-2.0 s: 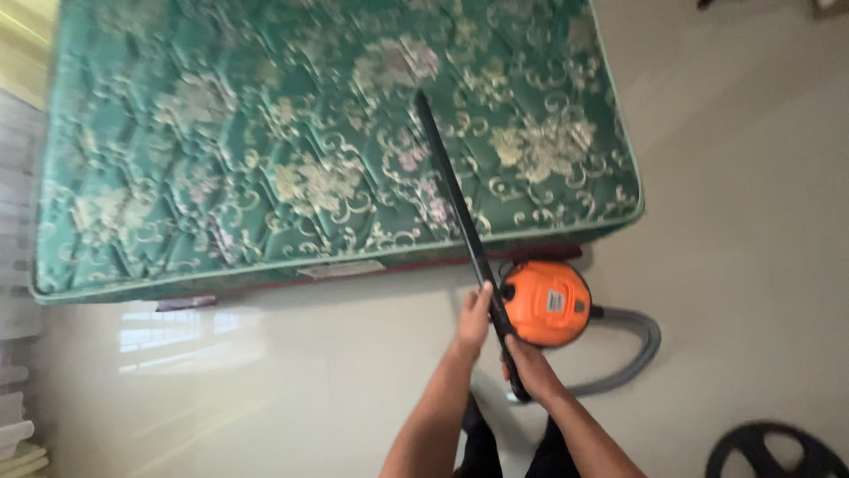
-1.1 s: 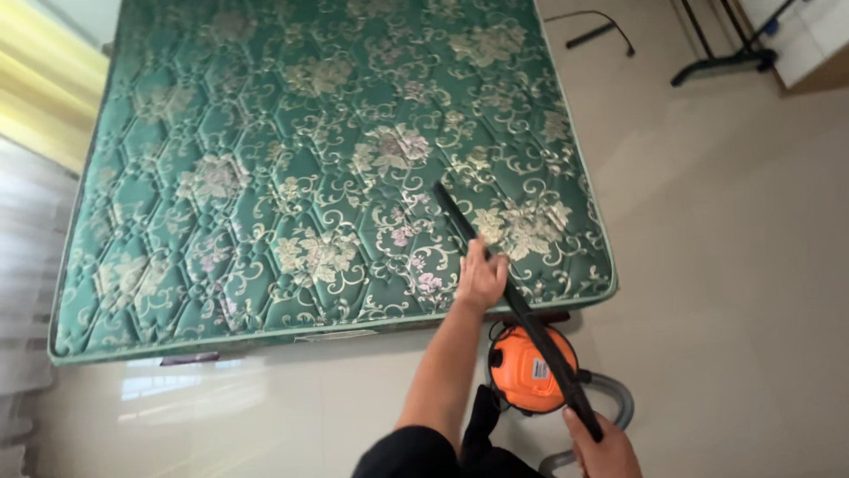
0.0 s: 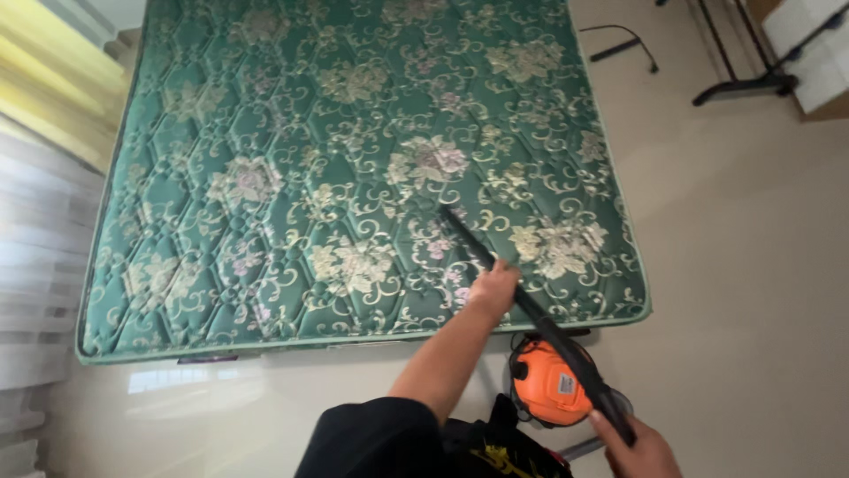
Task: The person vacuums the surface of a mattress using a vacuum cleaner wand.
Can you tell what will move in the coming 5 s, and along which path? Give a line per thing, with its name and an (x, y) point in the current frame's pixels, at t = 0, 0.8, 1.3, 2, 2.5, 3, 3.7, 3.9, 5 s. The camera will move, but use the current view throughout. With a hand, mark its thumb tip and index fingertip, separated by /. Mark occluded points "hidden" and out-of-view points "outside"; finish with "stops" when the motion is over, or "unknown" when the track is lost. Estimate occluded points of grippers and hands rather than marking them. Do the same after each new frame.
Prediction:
black vacuum cleaner wand: (533, 311) (421, 303) (456, 305) (374, 288) (463, 261) (416, 250) (511, 213) (522, 210) (475, 204)
left hand: (511, 292)/(512, 277) (399, 286)/(403, 269) (450, 282)/(458, 267) (355, 275)/(359, 258) (451, 246)/(456, 233) (388, 248)/(390, 236) (486, 207)/(487, 195) (498, 200)/(501, 189) (450, 202)/(450, 187)
right hand: (596, 417)/(602, 433) (462, 386)/(479, 409) (461, 409)/(471, 445) (406, 358)/(425, 384) (485, 340)/(501, 359) (463, 284)/(484, 306) (564, 266)/(580, 297) (569, 263)/(583, 294) (523, 247)/(537, 275)

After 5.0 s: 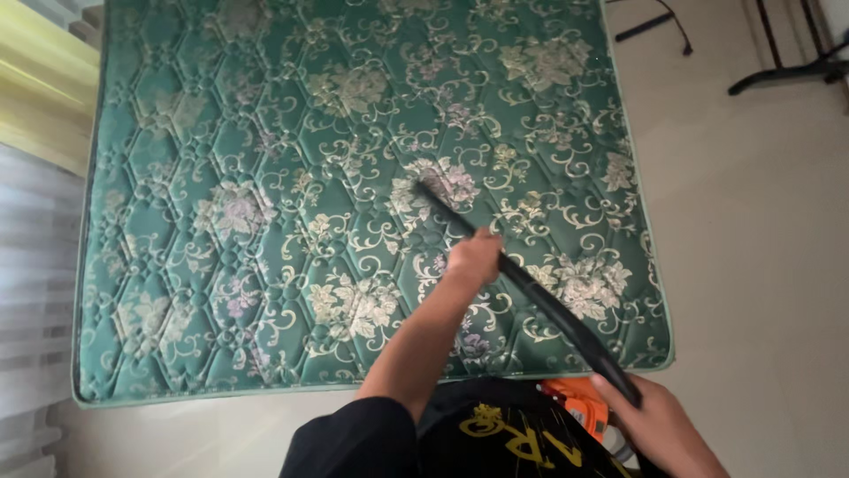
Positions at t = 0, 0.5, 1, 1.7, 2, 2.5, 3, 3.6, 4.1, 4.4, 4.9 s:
black vacuum cleaner wand: (531, 287) (448, 289) (418, 307) (375, 304) (401, 300) (424, 295) (453, 281) (359, 306) (441, 297) (474, 310) (380, 292)
left hand: (496, 267)/(497, 246) (422, 263)/(425, 249) (348, 272)/(343, 257) (351, 277)/(354, 262) (381, 275)/(388, 262) (408, 282)/(415, 275) (443, 271)/(444, 251) (347, 298)/(342, 281) (431, 280)/(432, 257) (462, 297)/(469, 277) (372, 275)/(373, 258)
right hand: (596, 377)/(608, 404) (497, 373)/(522, 404) (441, 376)/(467, 400) (416, 390)/(432, 410) (445, 392)/(476, 424) (479, 384)/(502, 411) (493, 374)/(511, 403) (420, 375)/(437, 368) (471, 398)/(496, 354) (493, 422)/(522, 381) (406, 376)/(425, 329)

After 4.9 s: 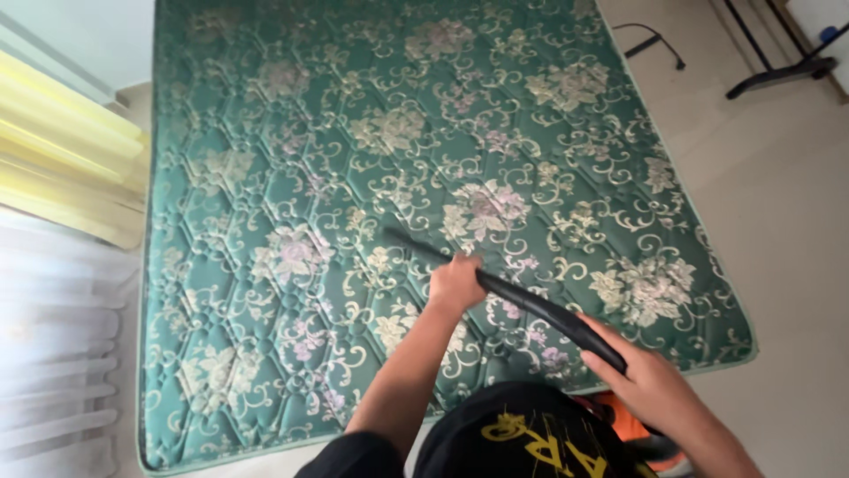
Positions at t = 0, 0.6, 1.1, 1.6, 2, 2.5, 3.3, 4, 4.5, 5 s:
black vacuum cleaner wand: (508, 291) (596, 297) (600, 279) (551, 271) (635, 242) (664, 216) (627, 211) (636, 215) (597, 240) (685, 206)
left hand: (481, 284)/(478, 268) (568, 279)/(572, 260) (563, 262)/(566, 242) (508, 269)/(506, 253) (591, 234)/(591, 216) (624, 208)/(620, 191) (584, 208)/(579, 194) (587, 212)/(583, 194) (547, 241)/(541, 230) (633, 201)/(633, 185)
right hand: (580, 354)/(578, 309) (648, 391)/(669, 351) (666, 363)/(670, 319) (638, 315)/(625, 271) (723, 307)/(724, 268) (755, 279)/(753, 238) (715, 262)/(710, 219) (727, 257)/(718, 216) (697, 271)/(678, 226) (777, 259)/(772, 225)

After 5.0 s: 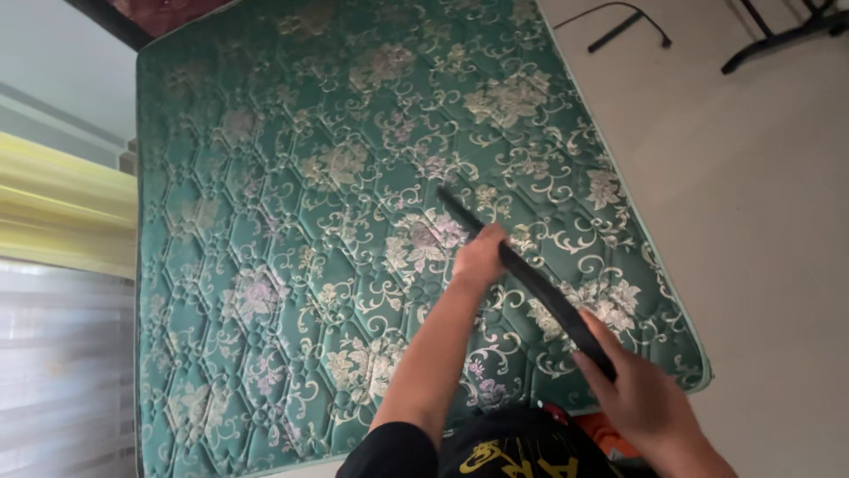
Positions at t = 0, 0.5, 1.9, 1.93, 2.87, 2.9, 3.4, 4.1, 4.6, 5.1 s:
black vacuum cleaner wand: (531, 276) (474, 300) (446, 326) (443, 323) (410, 316) (417, 316) (445, 315) (353, 318) (441, 319) (365, 329)
left hand: (506, 259)/(504, 243) (453, 279)/(450, 265) (446, 292)/(449, 280) (441, 291)/(443, 279) (415, 287)/(416, 273) (422, 288)/(422, 273) (438, 291)/(439, 279) (351, 294)/(350, 282) (446, 293)/(446, 277) (362, 304)/(362, 292)
right hand: (578, 357)/(590, 311) (510, 374)/(514, 318) (439, 431)/(461, 384) (440, 426)/(461, 378) (409, 412)/(425, 359) (413, 415)/(431, 359) (452, 410)/(474, 366) (361, 398)/(369, 349) (436, 428)/(455, 376) (375, 411)/(385, 361)

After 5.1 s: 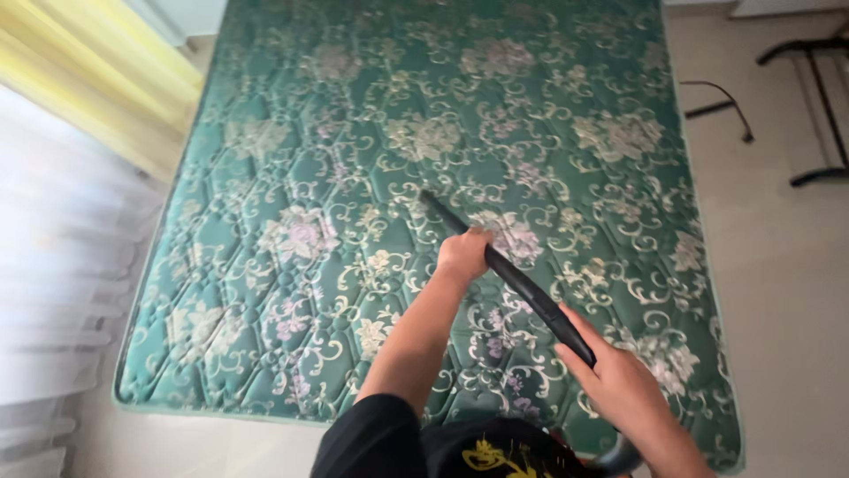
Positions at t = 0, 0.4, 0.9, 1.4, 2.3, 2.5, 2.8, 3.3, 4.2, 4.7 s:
black vacuum cleaner wand: (513, 276) (472, 266) (548, 282) (452, 269) (507, 296) (508, 304) (454, 290) (432, 282) (443, 277) (410, 290)
left hand: (485, 255)/(488, 245) (448, 252)/(450, 239) (528, 259)/(536, 249) (442, 250)/(445, 239) (494, 274)/(501, 263) (495, 278)/(501, 265) (442, 267)/(445, 256) (418, 265)/(419, 251) (422, 265)/(421, 253) (389, 276)/(389, 266)
right hand: (557, 350)/(567, 306) (516, 337)/(523, 294) (560, 373)/(589, 336) (466, 343)/(488, 297) (511, 390)/(543, 351) (515, 401)/(546, 364) (469, 371)/(491, 325) (459, 350)/(469, 300) (493, 336)/(494, 292) (454, 343)/(453, 296)

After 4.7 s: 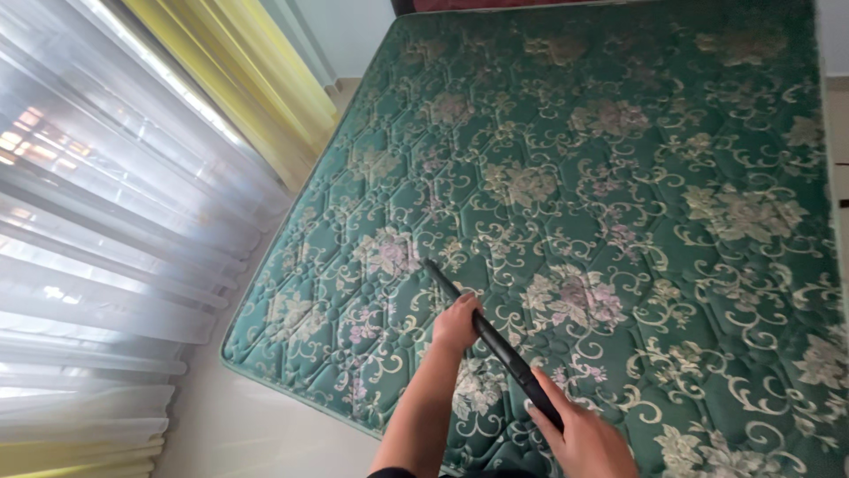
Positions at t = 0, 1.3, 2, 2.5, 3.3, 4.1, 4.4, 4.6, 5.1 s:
black vacuum cleaner wand: (496, 341) (495, 325) (549, 331) (473, 292) (555, 302) (511, 270) (557, 269) (544, 261) (474, 265)
left hand: (476, 321)/(478, 312) (477, 304)/(478, 296) (530, 311)/(534, 302) (455, 278)/(458, 269) (542, 281)/(549, 271) (502, 251)/(505, 240) (548, 254)/(552, 245) (532, 243)/(537, 234) (459, 254)/(460, 245)
right hand: (535, 409)/(541, 361) (527, 392)/(540, 355) (574, 407)/(599, 379) (498, 361)/(513, 330) (563, 373)/(590, 348) (521, 337)/(540, 298) (554, 318)/(580, 284) (550, 315)/(574, 282) (501, 321)/(512, 282)

